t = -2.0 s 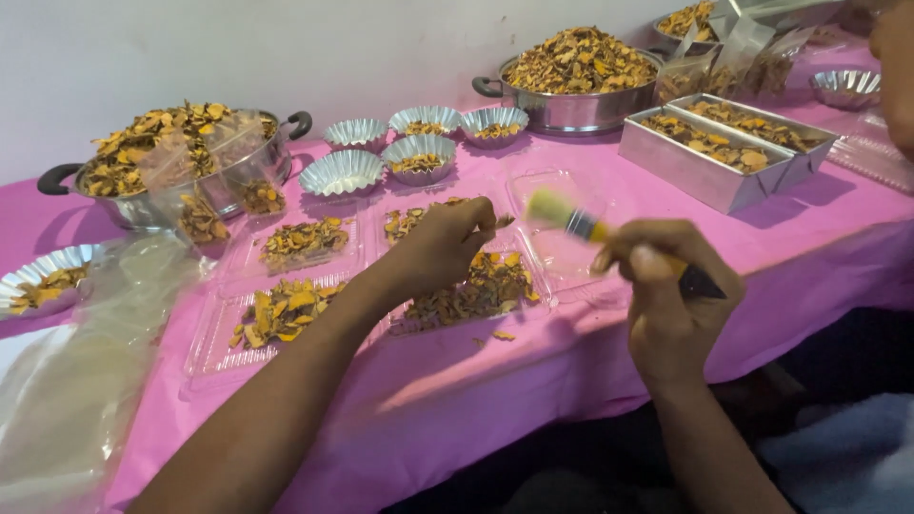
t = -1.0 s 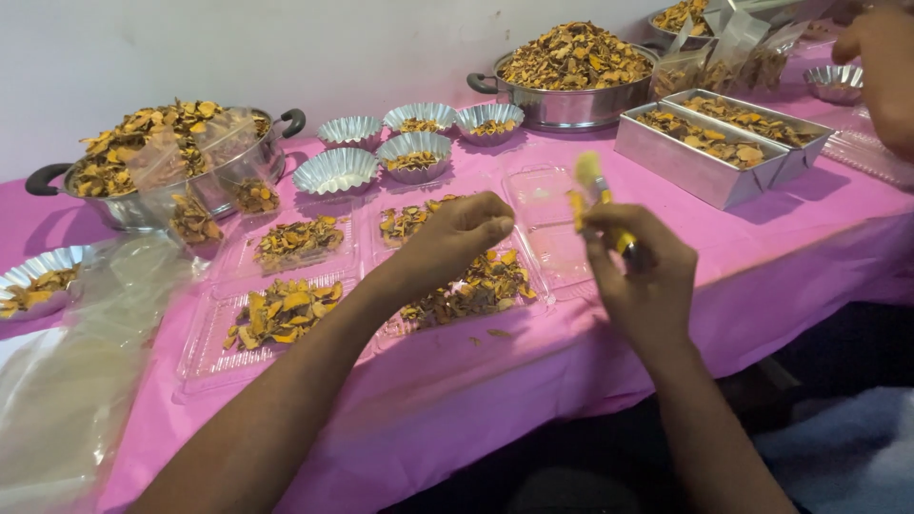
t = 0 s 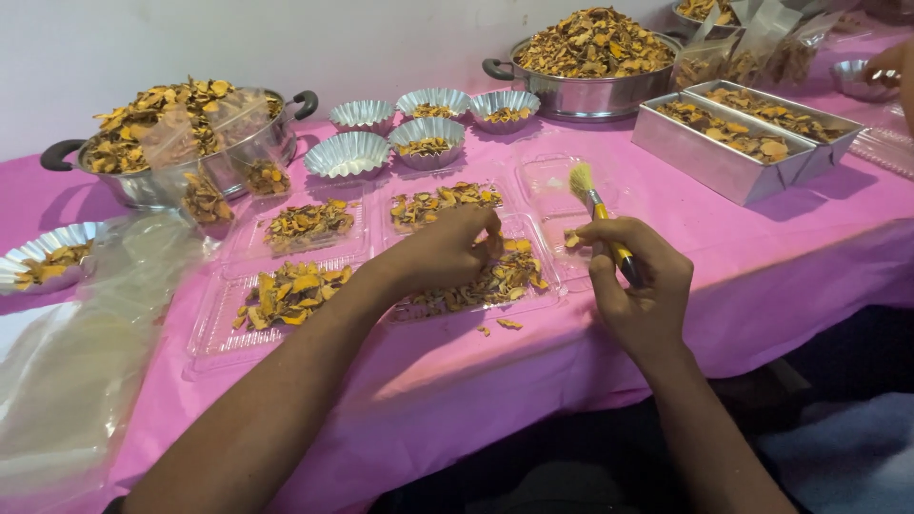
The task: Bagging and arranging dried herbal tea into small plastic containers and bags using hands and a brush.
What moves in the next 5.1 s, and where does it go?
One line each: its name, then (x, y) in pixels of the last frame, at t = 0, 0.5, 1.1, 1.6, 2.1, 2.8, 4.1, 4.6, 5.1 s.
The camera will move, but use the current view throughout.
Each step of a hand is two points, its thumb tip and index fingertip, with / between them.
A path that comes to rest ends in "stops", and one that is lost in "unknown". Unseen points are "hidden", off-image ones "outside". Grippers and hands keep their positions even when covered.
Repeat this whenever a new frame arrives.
yellow-handled paintbrush: (604, 226) (600, 225) (601, 227) (593, 237) (569, 265) (565, 230) (571, 248) (584, 268) (600, 253)
orange oval dried herb slice: hidden hidden hidden (496, 226) (501, 220) (535, 244) (517, 180) (522, 194) (554, 245)
left hand: (491, 248)/(496, 242) (497, 255)/(483, 250) (493, 256)/(475, 252) (496, 228)/(490, 240) (504, 225)/(502, 229) (533, 234)/(527, 244) (512, 190)/(510, 198) (515, 198)/(511, 207) (551, 260)/(542, 267)
right hand: (595, 251)/(574, 236) (590, 254)/(571, 235) (593, 255)/(575, 238) (581, 250)/(573, 243) (583, 256)/(562, 245) (539, 261)/(543, 233) (590, 261)/(569, 235) (606, 281)/(576, 261) (561, 253)/(564, 241)

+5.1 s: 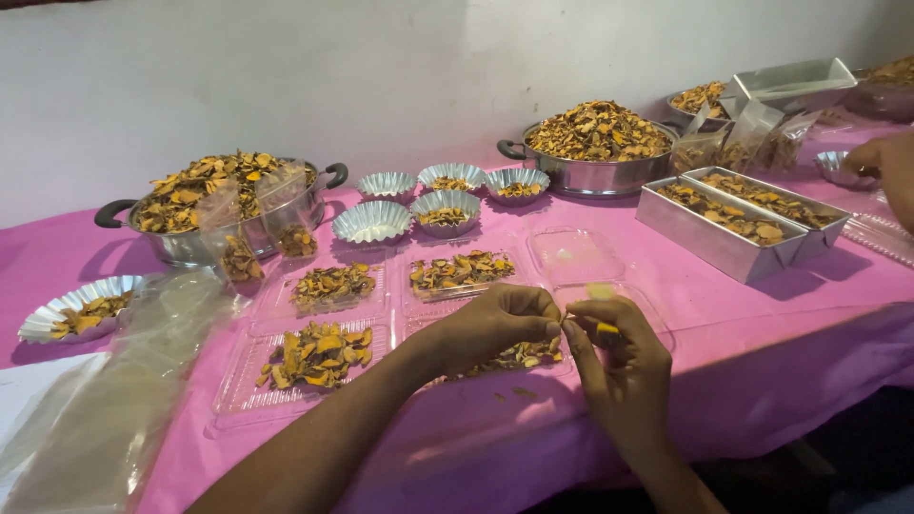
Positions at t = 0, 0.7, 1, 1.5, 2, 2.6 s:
yellow-handled paintbrush: (606, 327) (621, 317) (594, 326) (578, 355) (599, 377) (585, 313)
orange oval dried herb slice: (563, 317) (561, 309) (544, 324) (502, 312) (500, 316) (525, 342)
left hand: (560, 331)/(552, 337) (560, 317)/(559, 329) (542, 322)/(536, 345) (506, 321)/(491, 349) (501, 325)/(485, 352) (519, 346)/(507, 366)
right hand: (569, 325)/(571, 314) (570, 336)/(580, 330) (545, 357)/(557, 353) (599, 379)/(574, 340) (627, 395)/(589, 364) (571, 344)/(557, 309)

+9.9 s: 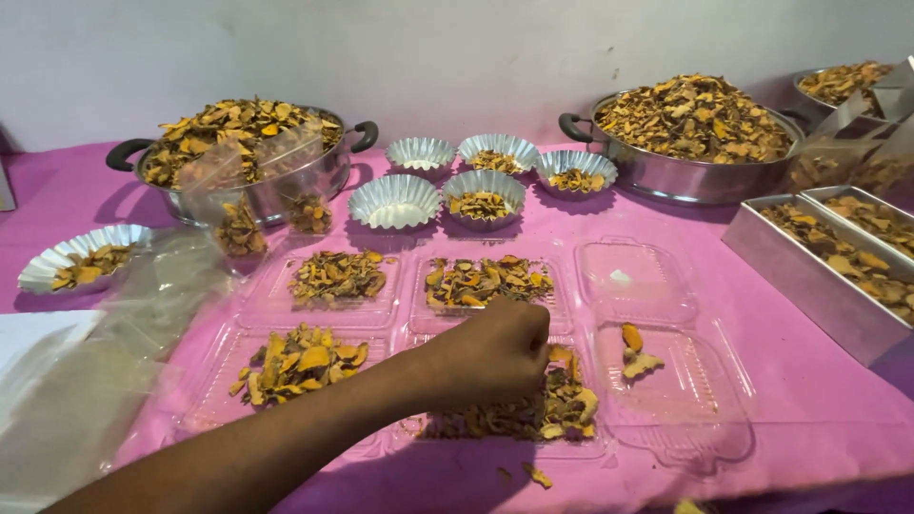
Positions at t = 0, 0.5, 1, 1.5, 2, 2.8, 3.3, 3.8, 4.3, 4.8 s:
yellow-handled paintbrush: hidden (501, 348) (311, 329) (295, 328) (293, 324) (272, 351) (301, 334) (347, 321) (683, 377) (617, 398)
brown dried herb slice: hidden (563, 238) (557, 227) (558, 214) (549, 212) (558, 227) (562, 227) (572, 232) (521, 272) (529, 312)
left hand: (536, 353)/(530, 364) (546, 242)/(544, 252) (543, 229)/(537, 240) (543, 219)/(538, 234) (536, 219)/(534, 234) (543, 231)/(537, 246) (547, 231)/(542, 246) (556, 232)/(549, 248) (510, 279)/(489, 294) (519, 321)/(505, 334)

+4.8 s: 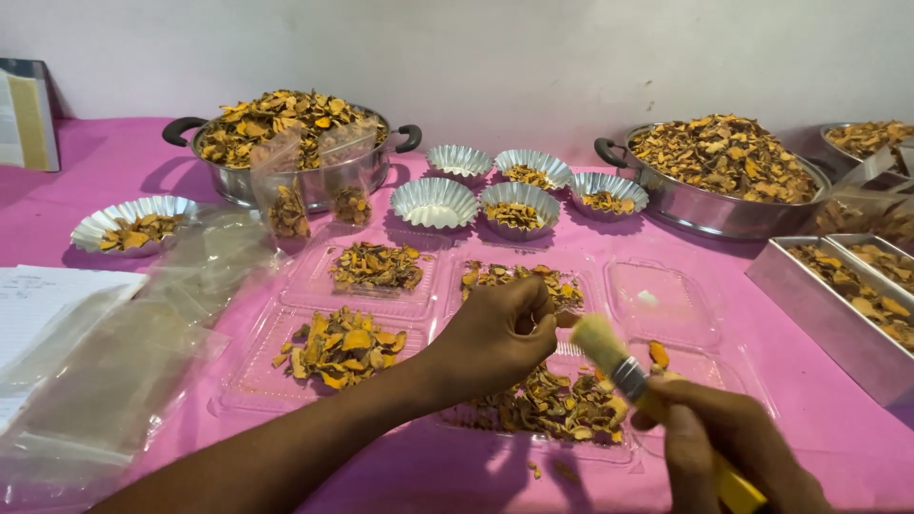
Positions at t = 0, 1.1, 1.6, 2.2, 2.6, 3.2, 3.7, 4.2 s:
yellow-handled paintbrush: (657, 404) (651, 369) (741, 383) (712, 399) (688, 375) (673, 377) (683, 357) (685, 372)
brown dried herb slice: (567, 318) (600, 353) (582, 352) (587, 357) (631, 366) hidden hidden hidden
curled dried herb slice: hidden hidden hidden hidden hidden hidden (551, 377) (581, 337)
left hand: (556, 326)/(542, 337) (587, 369)/(600, 361) (571, 355)/(554, 369) (571, 364)/(565, 368) (586, 380)/(586, 383) (551, 402)/(546, 405) (569, 388)/(563, 390) (566, 343)/(547, 359)
right hand: (681, 408)/(653, 387) (614, 370)/(612, 358) (753, 396)/(728, 367) (719, 416)/(693, 369) (652, 374)/(653, 376) (618, 422)/(616, 399) (630, 384)/(625, 373) (667, 351)/(659, 326)

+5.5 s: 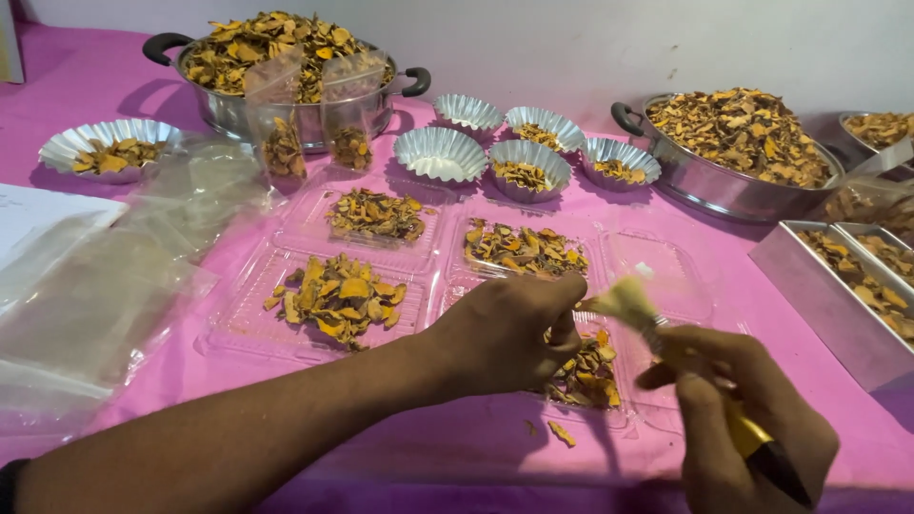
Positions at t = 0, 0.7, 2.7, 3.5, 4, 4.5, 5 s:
yellow-handled paintbrush: (697, 378) (669, 330) hidden (860, 510) (820, 388) (724, 401) (723, 336)
curled dried herb slice: (588, 304) (611, 332) hidden hidden hidden hidden hidden
small tan dried herb slice: hidden hidden hidden (614, 326) (613, 315) (596, 305) (612, 317)
left hand: (561, 332)/(556, 326) (596, 334)/(602, 345) (607, 410)/(629, 397) (604, 335)/(597, 354) (598, 324)/(595, 339) (582, 321)/(608, 320) (593, 327)/(612, 326)
right hand: (690, 377)/(663, 338) (626, 333)/(621, 330) unknown

